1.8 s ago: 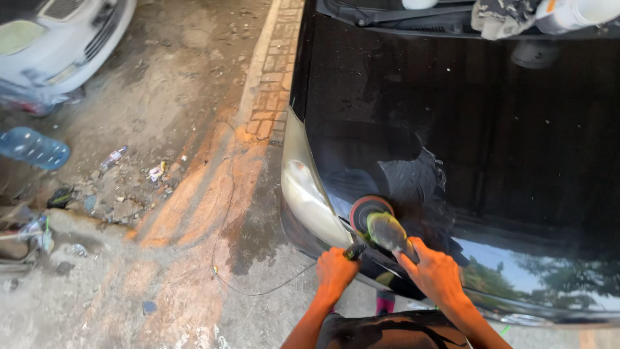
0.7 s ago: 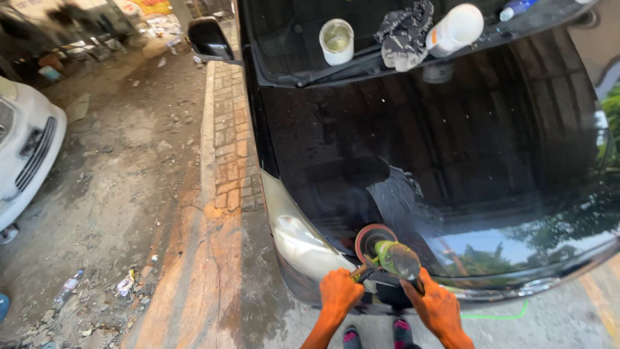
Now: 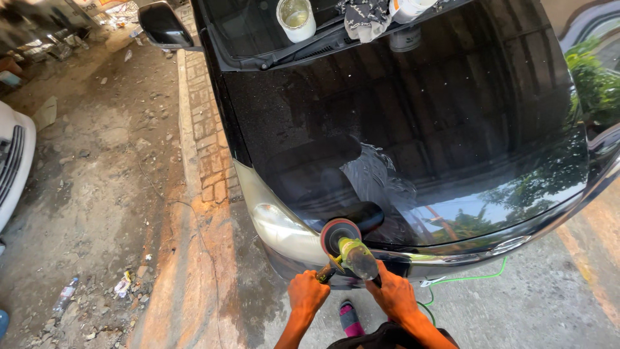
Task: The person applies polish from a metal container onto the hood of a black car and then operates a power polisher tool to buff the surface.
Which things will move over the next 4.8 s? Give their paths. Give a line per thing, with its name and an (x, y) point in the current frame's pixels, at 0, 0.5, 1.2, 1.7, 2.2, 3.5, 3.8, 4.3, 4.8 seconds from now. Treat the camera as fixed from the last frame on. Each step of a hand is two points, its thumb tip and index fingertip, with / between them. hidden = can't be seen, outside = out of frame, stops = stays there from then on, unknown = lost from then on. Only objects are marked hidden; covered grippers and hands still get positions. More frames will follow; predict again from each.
yellow-green power polisher with round pad: (352, 252) (395, 256) (368, 246) (327, 231) (333, 230) (394, 242) (401, 241) (356, 235) (350, 237)
left hand: (321, 279)/(316, 279) (358, 279)/(353, 277) (337, 272)/(330, 269) (302, 259)/(297, 259) (308, 261)/(303, 259) (360, 268)/(353, 266) (364, 270)/(358, 266) (327, 263)/(323, 261) (323, 265)/(317, 263)
right hand: (366, 280)/(373, 261) (409, 287)/(416, 282) (380, 275)/(391, 259) (339, 257)/(345, 237) (346, 254)/(356, 237) (407, 271)/(417, 252) (413, 270)/(423, 258) (369, 261)/(378, 248) (364, 264)/(371, 248)

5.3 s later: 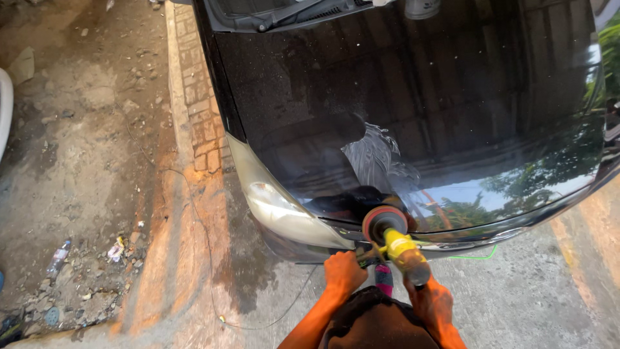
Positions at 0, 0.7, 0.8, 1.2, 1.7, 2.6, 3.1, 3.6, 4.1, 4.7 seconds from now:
yellow-green power polisher with round pad: (398, 246) (364, 237) (350, 236) (337, 230) (349, 228) (410, 223) (402, 142) (407, 145) (431, 206) (424, 247)
left hand: (359, 268)/(353, 265) (331, 261)/(324, 259) (320, 258)/(313, 257) (311, 260)/(305, 261) (320, 254)/(315, 254) (402, 254)/(385, 254) (401, 173)/(385, 188) (405, 177)/(388, 192) (425, 238)/(405, 248) (403, 276)/(385, 274)
right hand: (408, 281)/(417, 276) (381, 266)/(382, 247) (366, 263)/(367, 241) (367, 267)/(362, 238) (382, 266)/(378, 236) (438, 249)/(444, 230) (429, 155)/(439, 142) (435, 160)/(444, 149) (463, 230)/(469, 208) (446, 281)/(454, 261)

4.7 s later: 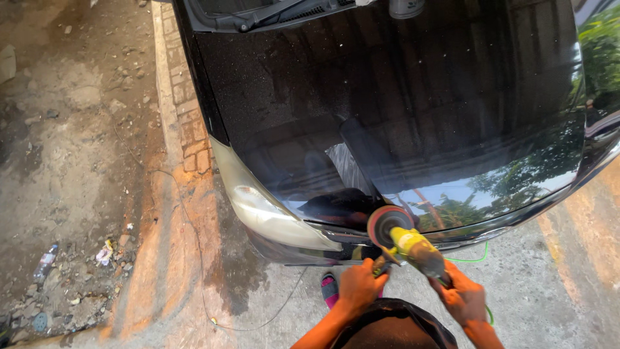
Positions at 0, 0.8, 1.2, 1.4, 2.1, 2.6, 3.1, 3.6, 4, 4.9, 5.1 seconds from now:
yellow-green power polisher with round pad: (410, 244) (377, 211) (347, 159) (332, 141) (351, 164) (388, 223) (373, 213) (300, 144) (297, 166) (303, 239) (304, 240)
left hand: (388, 273)/(371, 272) (373, 242)/(361, 253) (352, 190)/(346, 207) (337, 173)/(334, 196) (350, 195)/(341, 209) (382, 253)/(370, 264) (371, 244)/(360, 255) (304, 173)/(301, 191) (302, 196)/(300, 214) (320, 267)/(320, 278) (323, 268)/(326, 274)
right hand: (430, 278)/(439, 259) (403, 236)/(412, 215) (373, 173)/(387, 161) (356, 151)/(374, 138) (377, 180)/(390, 169) (418, 247)/(425, 228) (401, 234)/(409, 215) (321, 152)/(340, 142) (319, 177)/(338, 166) (325, 250)/(336, 228) (326, 248)/(340, 226)

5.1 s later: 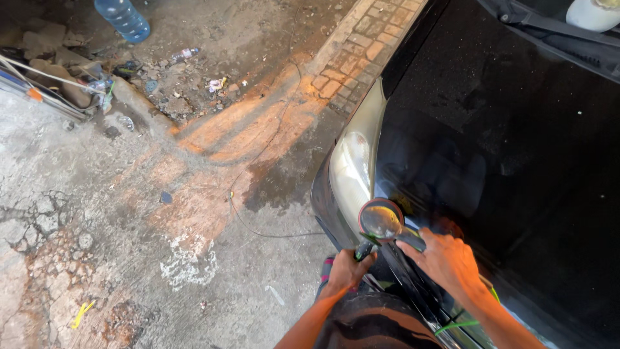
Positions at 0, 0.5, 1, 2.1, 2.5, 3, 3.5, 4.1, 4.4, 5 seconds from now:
yellow-green power polisher with round pad: (382, 221) (381, 193) (391, 206) (413, 254) (476, 283) (411, 242) (428, 237) (391, 178) (390, 177) (400, 107)
left hand: (373, 255)/(366, 259) (376, 226)/(363, 247) (387, 237)/(378, 257) (402, 286)/(385, 290) (437, 293)/(418, 281) (374, 244)/(366, 238) (385, 229)/(376, 218) (356, 182)/(342, 183) (358, 189)/(337, 194) (373, 127)/(348, 145)
right hand: (399, 245)/(424, 242) (402, 210)/(427, 206) (414, 222)/(440, 221) (437, 284)/(459, 280) (481, 325)/(496, 325) (406, 278)/(423, 273) (411, 265)/(429, 271) (383, 205)/(399, 205) (389, 208)/(409, 200) (410, 124)/(427, 125)

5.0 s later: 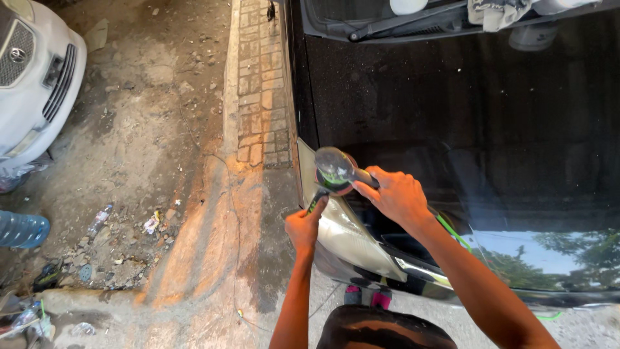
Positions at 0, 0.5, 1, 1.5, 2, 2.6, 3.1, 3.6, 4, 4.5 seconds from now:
yellow-green power polisher with round pad: (335, 172) (370, 201) (373, 184) (390, 183) (394, 191) (416, 157) (444, 223) (450, 162) (466, 204) (471, 273)
left hand: (325, 199)/(315, 225) (358, 231)/(347, 254) (359, 216)/(349, 234) (374, 213)/(362, 232) (377, 221)/(364, 243) (397, 183)/(377, 210) (424, 250)/(407, 267) (430, 189)/(410, 214) (446, 230)/(424, 249) (451, 295)/(432, 303)
right hand: (356, 186)/(367, 174) (396, 223)/(403, 209) (399, 207)/(405, 196) (417, 208)/(426, 197) (420, 220)/(428, 208) (439, 179)/(453, 174) (470, 255)/(482, 238) (476, 187)/(491, 179) (493, 234)/(503, 223) (501, 314)/(514, 292)

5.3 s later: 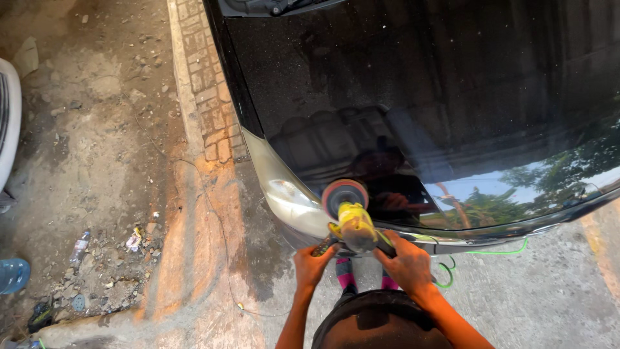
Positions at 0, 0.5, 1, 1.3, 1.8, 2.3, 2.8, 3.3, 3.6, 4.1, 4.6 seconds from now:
yellow-green power polisher with round pad: (353, 219) (377, 242) (434, 260) (418, 261) (442, 270) (452, 266) (429, 234) (422, 233) (399, 231) (422, 217) (419, 218)
left hand: (337, 246)/(326, 257) (356, 266)/(342, 273) (409, 279)/(386, 277) (395, 282)/(374, 284) (419, 291)/(394, 289) (423, 282)/(397, 279) (403, 255)/(382, 261) (397, 254)/(375, 264) (378, 252)/(360, 263) (393, 236)/(368, 245) (392, 236)/(369, 245)
right hand: (375, 250)/(383, 233) (396, 272)/(405, 256) (447, 300)/(449, 293) (433, 298)/(443, 279) (452, 306)/(450, 299) (459, 306)/(453, 297) (442, 269)/(454, 261) (435, 267)/(446, 258) (413, 265)/(425, 256) (432, 251)/(436, 241) (429, 250)/(435, 239)

